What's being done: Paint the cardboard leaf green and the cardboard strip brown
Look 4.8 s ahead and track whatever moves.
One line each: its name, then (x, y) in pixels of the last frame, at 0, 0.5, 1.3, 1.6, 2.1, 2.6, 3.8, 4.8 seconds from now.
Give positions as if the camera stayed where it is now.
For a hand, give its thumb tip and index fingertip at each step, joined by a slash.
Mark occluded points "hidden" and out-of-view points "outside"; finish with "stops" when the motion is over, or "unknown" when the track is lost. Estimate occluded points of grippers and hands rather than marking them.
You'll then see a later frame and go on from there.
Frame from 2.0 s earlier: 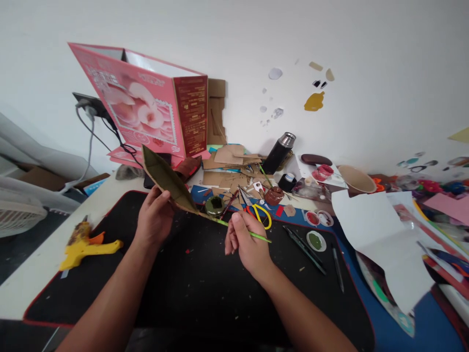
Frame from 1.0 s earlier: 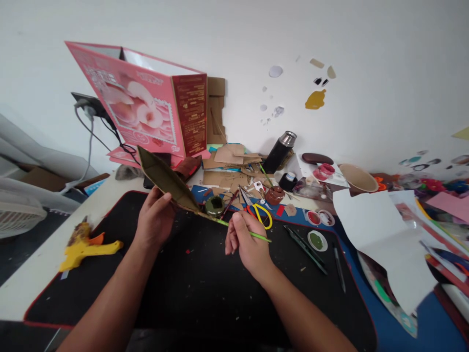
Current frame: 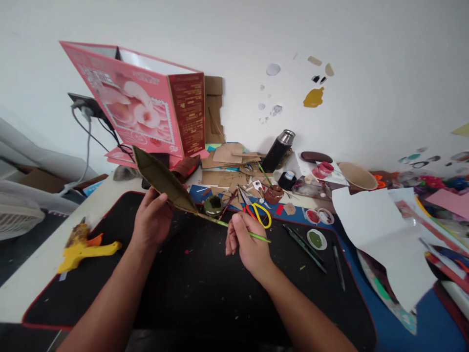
green-painted cardboard leaf: (163, 182) (171, 183) (170, 182) (176, 185) (162, 182) (173, 186) (177, 187) (185, 191)
green-handled paintbrush: (232, 227) (223, 220) (226, 221) (217, 213) (227, 222) (222, 219) (226, 214) (220, 215)
left hand: (169, 193)/(169, 183) (179, 200)/(177, 187) (179, 199)/(175, 186) (184, 201)/(180, 187) (174, 199)/(166, 185) (177, 201)/(179, 189) (181, 202)/(182, 189) (186, 206)/(189, 194)
right hand: (234, 213)/(229, 233) (223, 209)/(217, 227) (226, 210)/(220, 227) (214, 204)/(210, 220) (226, 209)/(222, 227) (221, 203)/(215, 223) (225, 200)/(219, 218) (218, 203)/(213, 222)

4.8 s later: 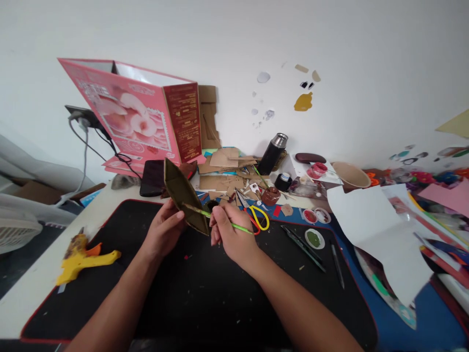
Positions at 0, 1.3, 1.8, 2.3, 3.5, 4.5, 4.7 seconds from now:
green-painted cardboard leaf: (183, 197) (189, 198) (185, 197) (195, 204) (181, 195) (170, 193) (165, 193)
green-handled paintbrush: (218, 219) (225, 214) (227, 220) (217, 199) (218, 226) (221, 229) (232, 227)
left hand: (185, 211)/(188, 199) (187, 211)/(190, 197) (185, 207)/(187, 194) (192, 212)/(197, 197) (182, 210)/(185, 195) (178, 209)/(177, 200) (176, 208)/(174, 198)
right hand: (216, 207)/(211, 225) (225, 200)/(220, 219) (226, 208)/(224, 226) (208, 191)/(208, 205) (217, 216)/(214, 235) (223, 217)/(218, 236) (235, 214)/(230, 234)

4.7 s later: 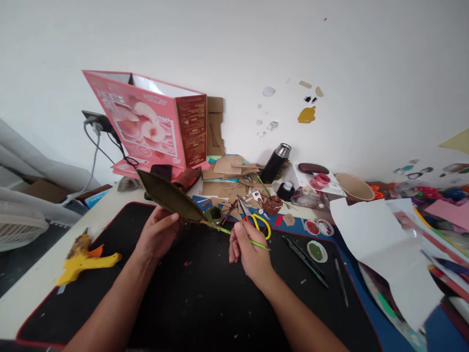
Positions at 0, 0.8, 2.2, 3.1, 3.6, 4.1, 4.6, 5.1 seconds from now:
green-painted cardboard leaf: (169, 198) (168, 197) (187, 209) (194, 219) (195, 218) (189, 210) (185, 206) (181, 204)
green-handled paintbrush: (234, 235) (231, 234) (219, 219) (222, 202) (222, 207) (226, 236) (231, 242) (229, 242)
left hand: (179, 213)/(178, 203) (178, 213)/(176, 201) (182, 222)/(192, 210) (185, 226)/(200, 213) (186, 227)/(201, 215) (183, 222)/(196, 209) (183, 224)/(191, 206) (177, 222)/(187, 204)
right hand: (237, 222)/(231, 241) (234, 223)/(228, 242) (221, 203)/(215, 223) (226, 189)/(216, 207) (227, 192)/(218, 211) (228, 219)/(222, 243) (232, 226)/(226, 250) (233, 223)/(226, 248)

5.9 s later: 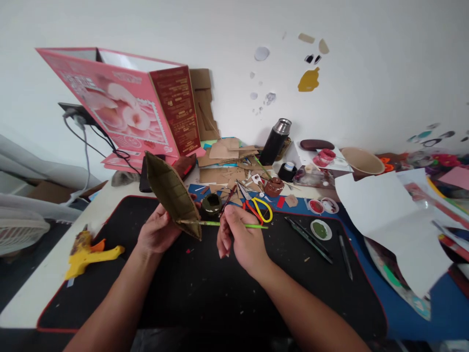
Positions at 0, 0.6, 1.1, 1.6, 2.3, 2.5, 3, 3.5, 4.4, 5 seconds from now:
green-handled paintbrush: (224, 225) (223, 229) (227, 229) (227, 228) (222, 235) (227, 239) (226, 241) (227, 241) (229, 237) (229, 234)
right hand: (227, 204)/(223, 228) (225, 208)/(224, 234) (228, 209)/(227, 234) (229, 208)/(227, 233) (216, 227)/(212, 243) (221, 231)/(218, 250) (215, 233)/(214, 255) (217, 231)/(217, 252) (224, 225)/(222, 248) (227, 221)/(223, 244)

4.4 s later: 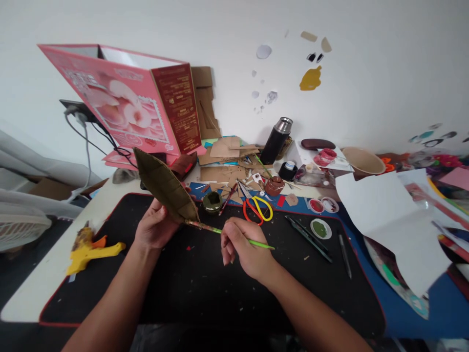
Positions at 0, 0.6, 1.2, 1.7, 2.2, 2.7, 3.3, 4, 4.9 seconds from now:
green-painted cardboard leaf: (166, 187) (167, 189) (165, 188) (168, 189) (166, 187) (174, 187) (184, 189) stops
green-handled paintbrush: (229, 234) (228, 232) (232, 237) (235, 234) (238, 233) (241, 229) (232, 229) (227, 230) (231, 225)
left hand: (166, 207)/(176, 188) (168, 209)/(177, 189) (168, 209)/(175, 189) (169, 209)/(176, 189) (170, 207)/(175, 187) (176, 208)/(178, 188) (187, 208)/(185, 187) (184, 201)/(179, 183) (185, 200)/(180, 183)
right hand: (224, 222)/(222, 245) (226, 218)/(222, 241) (230, 221)/(228, 246) (232, 218)/(230, 243) (237, 218)/(235, 241) (239, 214)/(235, 237) (224, 219)/(221, 238) (217, 219)/(216, 239) (223, 214)/(219, 232)

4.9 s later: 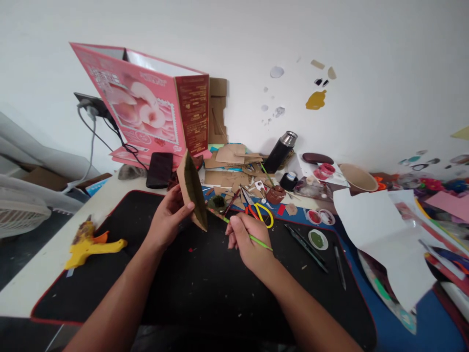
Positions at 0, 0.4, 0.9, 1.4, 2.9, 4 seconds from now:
green-painted cardboard leaf: (192, 191) (193, 192) (193, 192) (200, 197) (196, 210) hidden
green-handled paintbrush: (238, 229) (237, 229) (232, 229) (234, 213) (267, 204) (277, 216)
left hand: (195, 201)/(189, 185) (195, 202)/(190, 185) (194, 202)/(192, 186) (199, 204)/(200, 191) (186, 206)/(204, 207) unknown
right hand: (233, 217)/(226, 235) (232, 217)/(226, 236) (225, 217)/(220, 235) (226, 200)/(223, 217) (270, 189)/(259, 202) (281, 202)/(265, 215)

